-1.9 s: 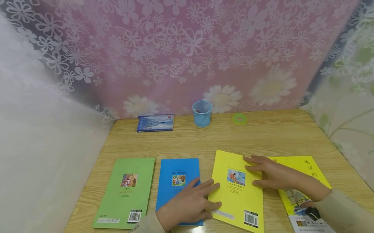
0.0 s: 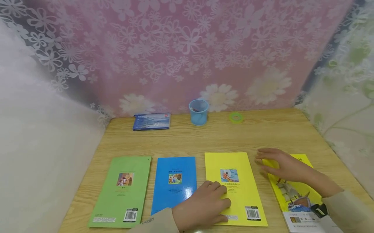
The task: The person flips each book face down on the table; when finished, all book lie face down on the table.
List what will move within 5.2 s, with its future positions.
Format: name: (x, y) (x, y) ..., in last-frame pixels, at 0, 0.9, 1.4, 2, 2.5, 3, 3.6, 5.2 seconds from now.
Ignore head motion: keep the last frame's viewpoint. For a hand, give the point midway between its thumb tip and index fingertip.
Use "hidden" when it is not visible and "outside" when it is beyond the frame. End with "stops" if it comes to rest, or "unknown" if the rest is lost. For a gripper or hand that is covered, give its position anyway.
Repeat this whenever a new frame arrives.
yellow book with white band and ship cover: (297, 192) (297, 192) (297, 192) (298, 190) (297, 190) (299, 190) (303, 184) (320, 166)
left hand: (232, 214) (295, 224) (297, 225) (297, 222) (292, 211) (285, 207) (289, 193) (300, 191)
right hand: (261, 164) (296, 158) (297, 160) (300, 160) (304, 163) (307, 163) (315, 158) (328, 139)

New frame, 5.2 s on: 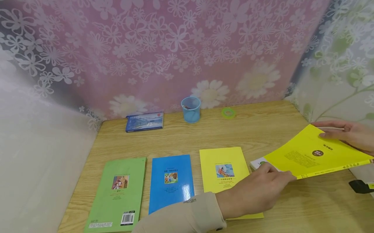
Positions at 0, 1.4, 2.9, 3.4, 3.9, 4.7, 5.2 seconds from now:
yellow book with white band and ship cover: (310, 156) (285, 168) (283, 178) (281, 177) (279, 177) (286, 182) (290, 182)
left hand: (292, 182) (292, 206) (260, 189) (248, 170) (252, 169) (263, 192) (274, 203)
right hand: (316, 129) (293, 139) (290, 148) (301, 161) (302, 168) (294, 162) (289, 161)

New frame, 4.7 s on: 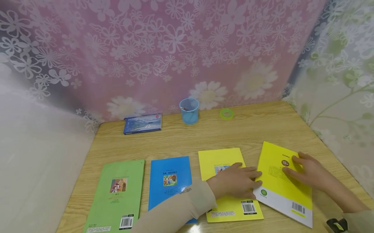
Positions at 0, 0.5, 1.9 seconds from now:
left hand: (263, 193) (273, 204) unknown

